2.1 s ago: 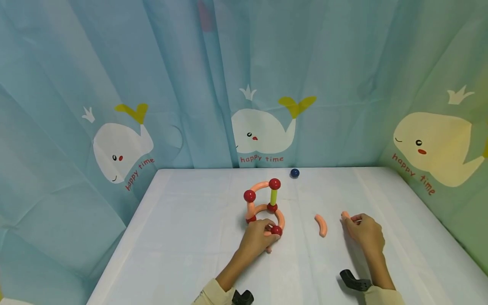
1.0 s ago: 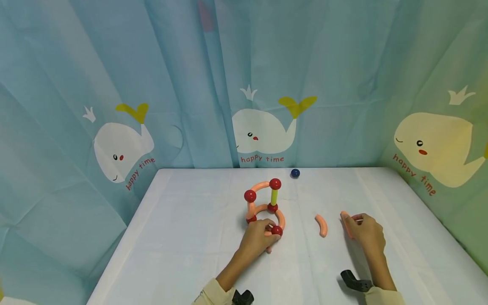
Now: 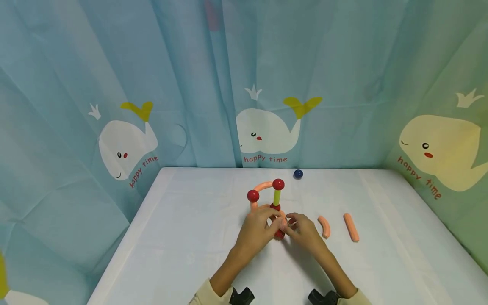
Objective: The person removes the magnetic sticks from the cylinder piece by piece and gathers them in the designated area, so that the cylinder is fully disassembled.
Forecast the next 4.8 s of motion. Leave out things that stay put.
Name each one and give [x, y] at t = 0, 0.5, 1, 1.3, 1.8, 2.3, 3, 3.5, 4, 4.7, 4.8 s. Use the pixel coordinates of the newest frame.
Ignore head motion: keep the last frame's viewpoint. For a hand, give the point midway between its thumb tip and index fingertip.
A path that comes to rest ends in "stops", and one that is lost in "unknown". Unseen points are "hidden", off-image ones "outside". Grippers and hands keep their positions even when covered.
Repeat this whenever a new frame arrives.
curved peach magnetic stick: hidden hidden [256, 216] [262, 221] [275, 227] [276, 227] [277, 229] [280, 228] [281, 229] [285, 227] [290, 226]
curved peach magnetic stick: [263, 186] [263, 186] [256, 187] [252, 193] [254, 208] stops
red magnetic ball: [278, 184] [278, 184] [269, 182] [263, 183] [254, 189] stops
red magnetic ball: [253, 196] [253, 196] [252, 202] [256, 208] [266, 215] stops
left hand: [291, 217] [256, 194] [256, 193] [263, 201] [273, 215] [278, 218] stops
right hand: [294, 222] [287, 226] [287, 221] [287, 218] [286, 213] [287, 205] [282, 219] [283, 221] [282, 221] [288, 218] [292, 216]

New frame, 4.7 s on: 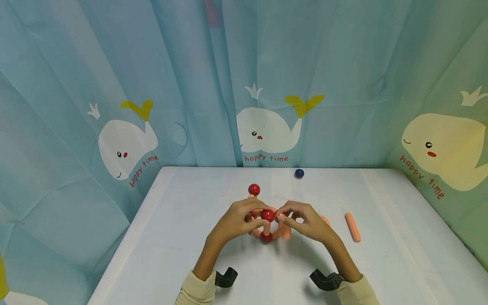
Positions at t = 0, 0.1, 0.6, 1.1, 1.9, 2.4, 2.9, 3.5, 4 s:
curved peach magnetic stick: [286, 228] [291, 226] [318, 218] [332, 224] stops
right hand: [289, 218] [293, 216] [320, 207] [336, 213] [338, 218] [339, 218] [324, 209] [291, 217] [289, 211]

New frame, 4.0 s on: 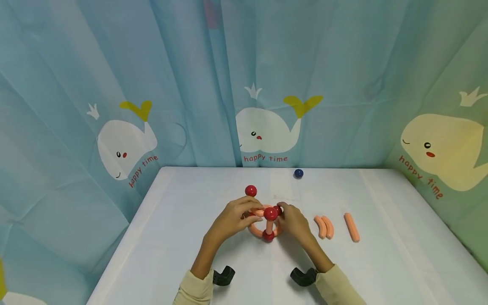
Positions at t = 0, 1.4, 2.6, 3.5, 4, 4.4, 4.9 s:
left hand: [272, 215] [274, 213] [272, 216] [268, 218] [254, 210] stops
right hand: [288, 211] [281, 212] [281, 211] [285, 203] [285, 193] [269, 187] [262, 191]

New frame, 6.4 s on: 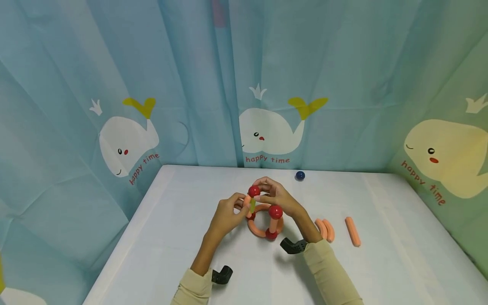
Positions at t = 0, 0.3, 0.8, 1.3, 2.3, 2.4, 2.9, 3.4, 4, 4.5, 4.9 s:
curved peach magnetic stick: [247, 205] [245, 203] [243, 202] [240, 201] [230, 201] [228, 202] [218, 212] [215, 216] stops
left hand: [258, 203] [257, 198] [256, 198] [254, 197] [245, 198] [243, 199] [231, 209] [228, 211] [230, 208] [258, 203] [263, 207]

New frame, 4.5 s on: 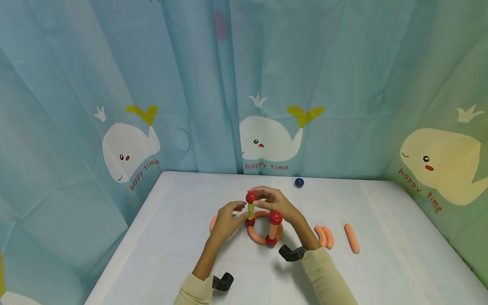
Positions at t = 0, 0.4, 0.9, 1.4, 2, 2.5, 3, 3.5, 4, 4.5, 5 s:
red magnetic ball: [252, 197] [252, 198] [251, 198] [252, 198] [253, 195] [269, 188] [302, 183] [312, 184] stops
right hand: [261, 198] [261, 199] [260, 199] [261, 200] [263, 196] [278, 189] [311, 184] [321, 184] stops

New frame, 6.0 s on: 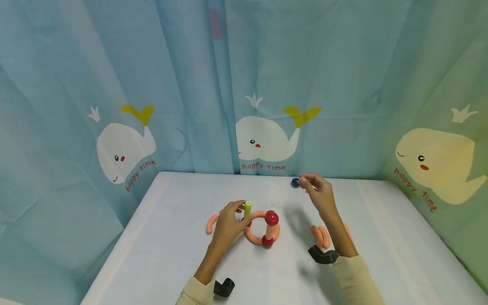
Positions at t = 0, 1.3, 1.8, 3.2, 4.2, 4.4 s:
red magnetic ball: [271, 219] [272, 219] [271, 220] [285, 201] [319, 185] [317, 184]
left hand: [259, 209] [282, 233] stops
right hand: [311, 178] [279, 221] [279, 223] [293, 202] [327, 186] [326, 184]

